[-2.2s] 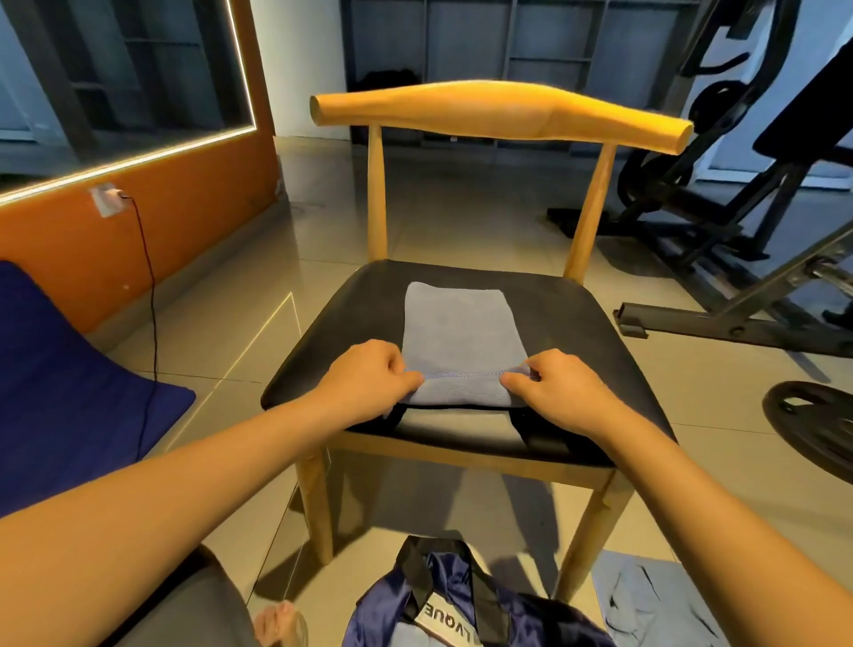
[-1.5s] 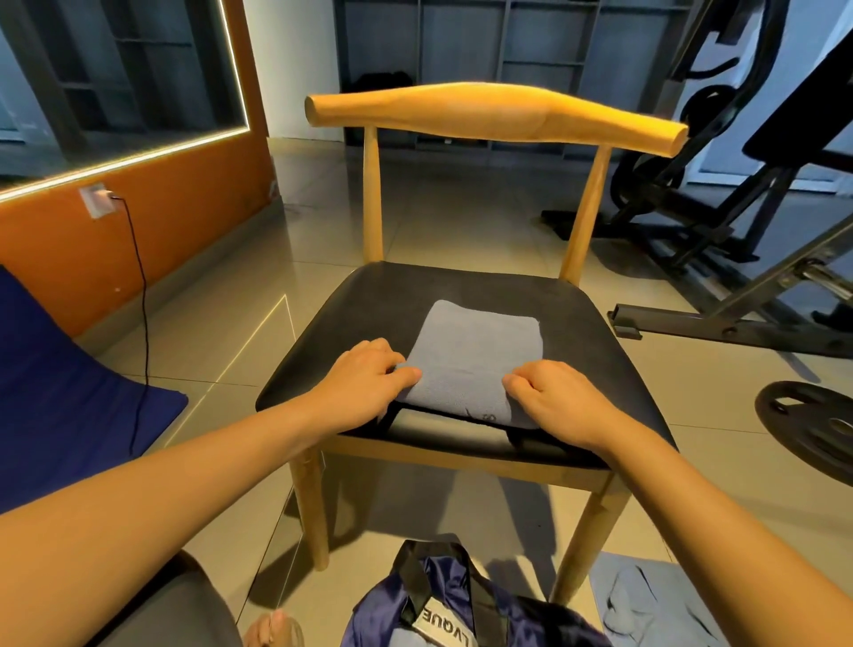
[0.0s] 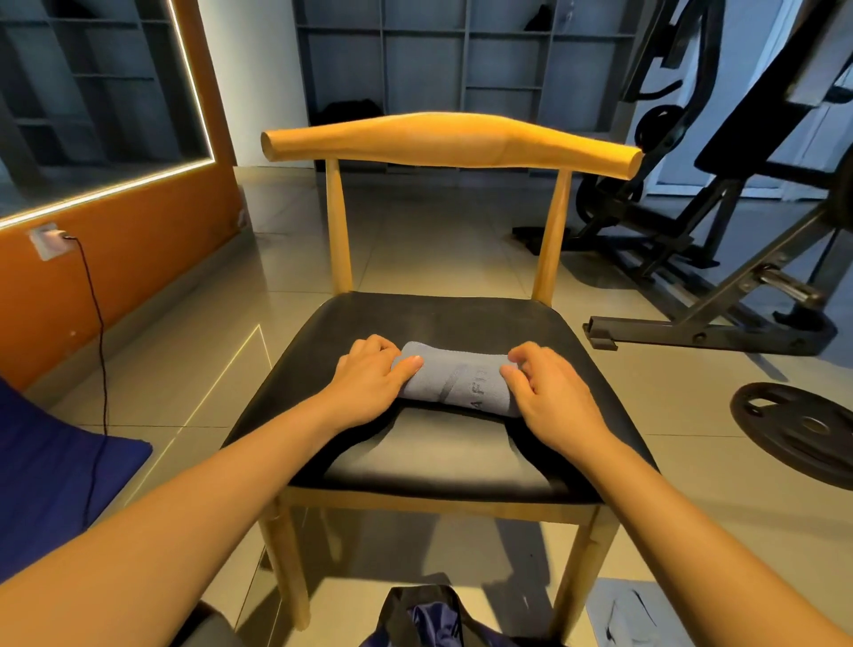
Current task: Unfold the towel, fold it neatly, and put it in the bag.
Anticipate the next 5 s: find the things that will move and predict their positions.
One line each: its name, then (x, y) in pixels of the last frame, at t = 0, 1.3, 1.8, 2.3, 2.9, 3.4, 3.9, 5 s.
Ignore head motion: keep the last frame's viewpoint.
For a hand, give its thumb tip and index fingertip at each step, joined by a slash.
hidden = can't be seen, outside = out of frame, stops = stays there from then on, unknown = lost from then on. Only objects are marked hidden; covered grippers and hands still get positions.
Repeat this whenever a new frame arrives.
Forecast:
blue-grey towel: (458, 379) (469, 368) outside outside outside outside outside outside
navy duffel bag: (433, 624) (433, 624) (433, 624) outside outside outside outside outside
left hand: (414, 356)/(399, 385) (459, 332)/(440, 339) (562, 557)/(534, 540) outside (543, 624)/(550, 612) outside outside outside
right hand: (505, 363)/(507, 367) (501, 383)/(498, 375) (533, 624)/(545, 572) outside outside outside outside outside

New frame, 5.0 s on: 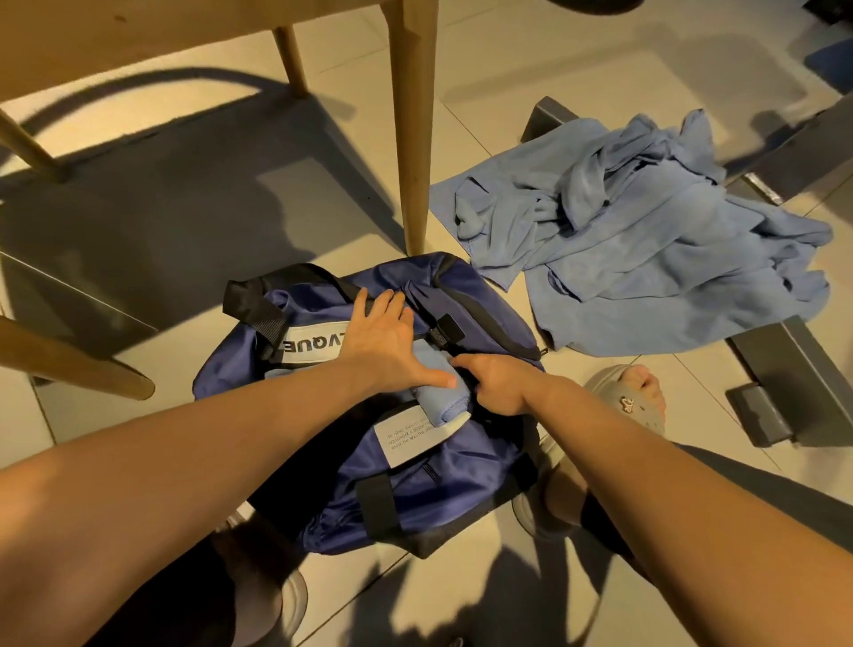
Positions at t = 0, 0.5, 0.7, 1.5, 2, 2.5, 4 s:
navy duffel bag: (380, 407) (390, 409) (397, 412) (397, 431) (417, 393) (430, 348) hidden
left hand: (454, 374)/(406, 305) (452, 379)/(406, 302) (448, 377)/(403, 302) (438, 353)/(406, 304) (435, 256)/(424, 275) (435, 287)/(428, 256) (597, 270)/(598, 267)
right hand: (471, 391)/(449, 360) (461, 410)/(470, 387) (477, 410)/(490, 408) (504, 393)/(497, 398) (532, 289)/(541, 293) (539, 288)/(544, 275) (640, 339)/(631, 307)

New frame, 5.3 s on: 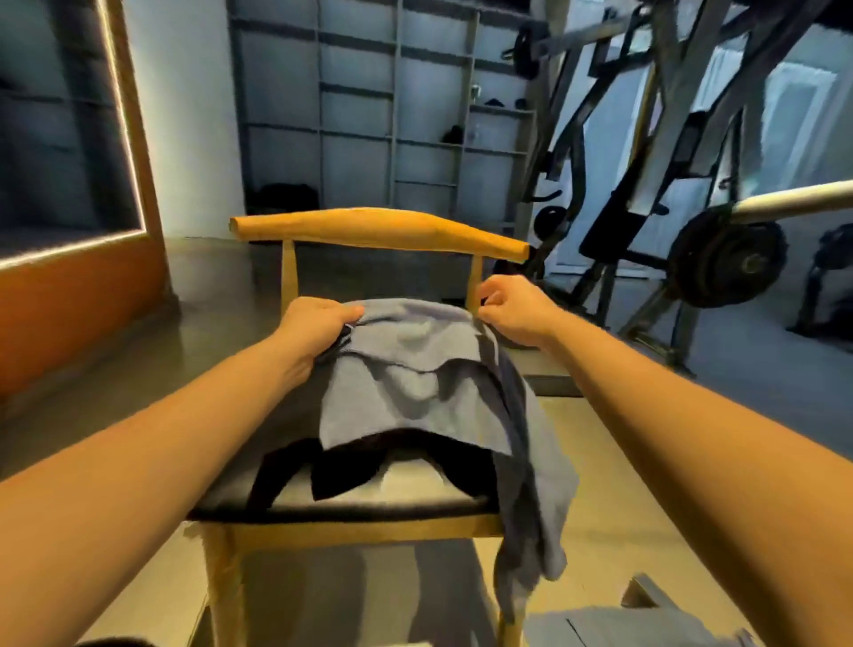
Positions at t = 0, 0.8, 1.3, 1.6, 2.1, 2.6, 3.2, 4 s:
blue-grey towel: (440, 387) (436, 459) (424, 477) (425, 464) (433, 344) (416, 420) (414, 412) (411, 424)
left hand: (363, 306)/(358, 321) (327, 406)/(322, 418) (435, 415)/(444, 409) (411, 381)/(410, 393) (376, 234)/(377, 243) (336, 381)/(338, 390) (335, 388)/(338, 394) (321, 401)/(332, 391)
right hand: (483, 315)/(482, 317) (505, 436)/(510, 443) (443, 406)/(443, 411) (459, 428)/(464, 429) (483, 258)/(473, 261) (524, 456)/(527, 465) (484, 366)/(495, 384) (498, 404)/(506, 409)

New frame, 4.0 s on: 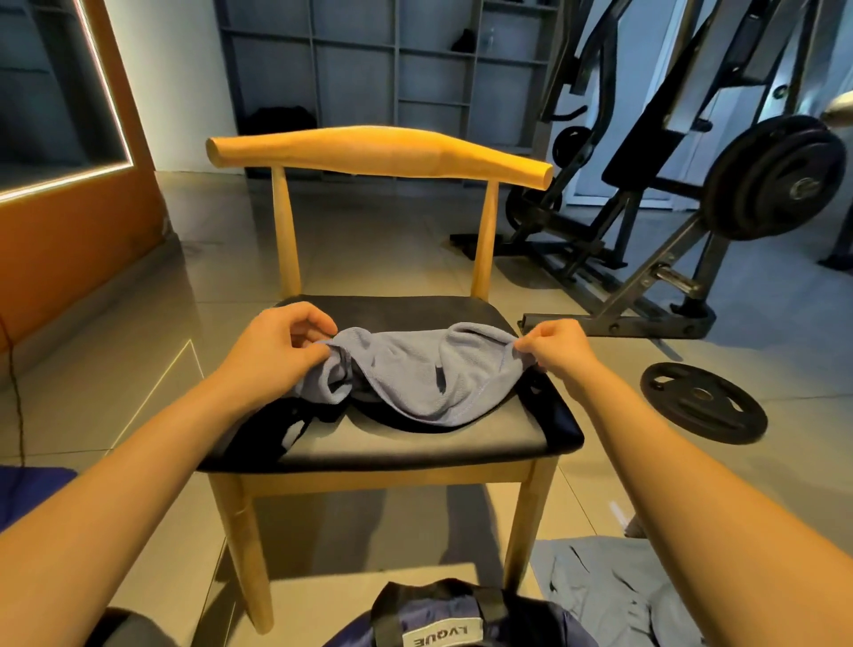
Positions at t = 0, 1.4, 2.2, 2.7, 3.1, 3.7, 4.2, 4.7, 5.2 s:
blue-grey towel: (420, 372) (443, 380) (455, 381) (478, 395) (482, 397) (493, 398) (482, 374) (468, 403) (484, 412)
left hand: (321, 349)/(333, 339) (490, 309)/(492, 295) (517, 311)/(519, 318) (564, 330)/(553, 330) (571, 336)/(568, 335) (470, 390)/(475, 383) (462, 296)/(470, 298) (366, 372)/(366, 381) (552, 333)/(551, 333)
right hand: (514, 349)/(522, 355) (508, 322)/(515, 326) (548, 334)/(539, 298) (575, 341)/(546, 304) (568, 340)/(556, 299) (589, 355)/(562, 345) (586, 356)/(561, 343) (602, 394)/(584, 403) (603, 441)/(582, 431)

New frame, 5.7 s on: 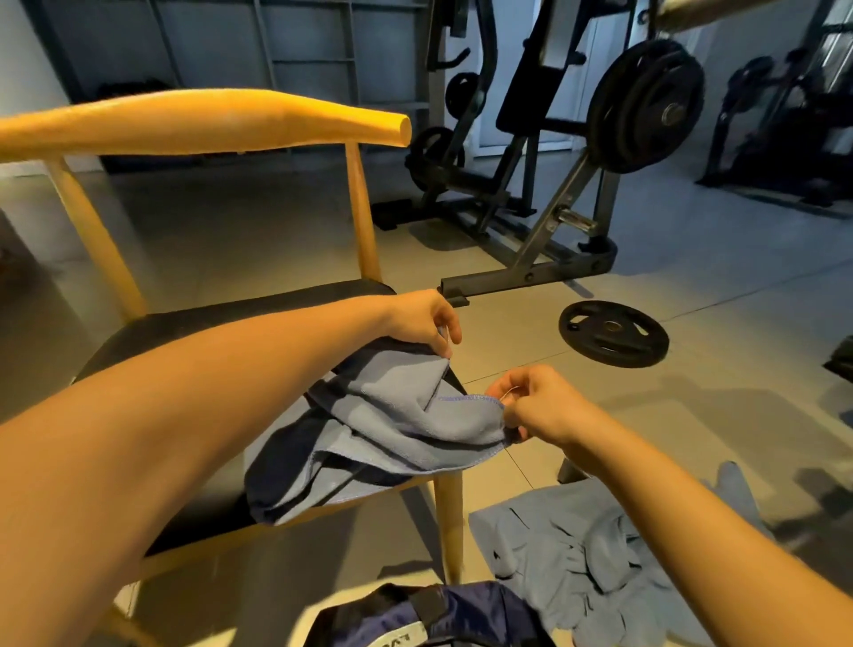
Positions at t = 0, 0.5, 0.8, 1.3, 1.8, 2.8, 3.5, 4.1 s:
blue-grey towel: (373, 427) (375, 423) (371, 407) (379, 406) (378, 380) (81, 278) (304, 407) (279, 393)
left hand: (453, 351)/(456, 343) (453, 350)/(443, 352) (404, 312)/(385, 298) (330, 363)/(337, 351) (287, 277)/(287, 287) outside (163, 306)/(168, 309) (193, 374)/(171, 389)
right hand: (510, 420)/(489, 412) (526, 413)/(504, 406) (541, 383)/(524, 369) (535, 364)/(526, 356) (540, 320)/(524, 322) outside (376, 256)/(359, 250) (389, 338)/(385, 346)

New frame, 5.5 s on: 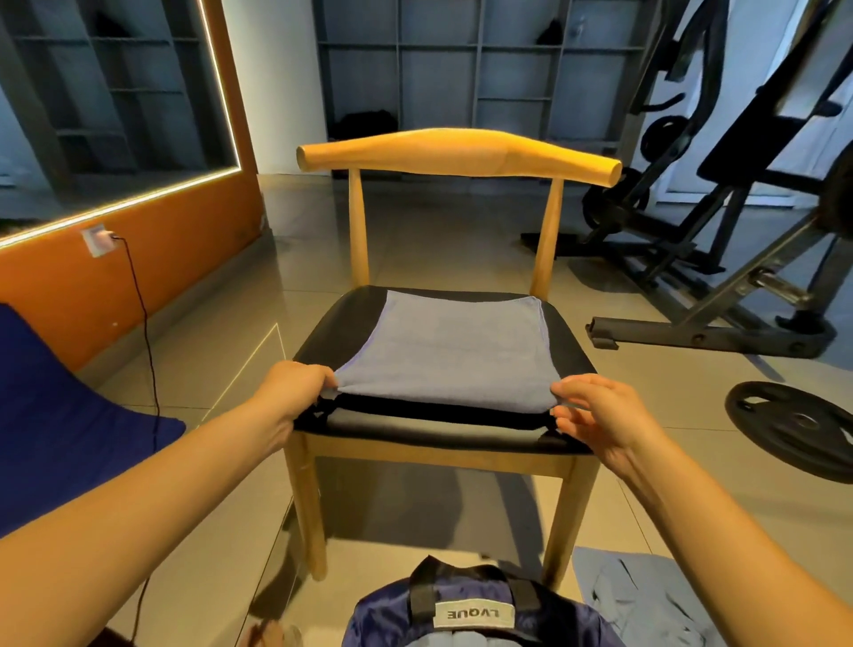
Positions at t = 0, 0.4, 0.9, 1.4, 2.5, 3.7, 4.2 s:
blue-grey towel: (453, 352) (454, 363) (456, 370) (455, 359) (458, 358) (461, 356) (457, 342)
left hand: (334, 385)/(334, 391) (332, 394)/(341, 394) (362, 443)/(368, 418) (330, 363)/(344, 371) (374, 306)/(376, 315) (446, 303)/(438, 290) (452, 391)/(441, 392)
right hand: (549, 390)/(551, 387) (559, 413)/(561, 406) (546, 448)/(546, 425) (562, 403)/(562, 415) (549, 323)/(538, 329) (510, 360)/(519, 349) (511, 375)/(516, 354)

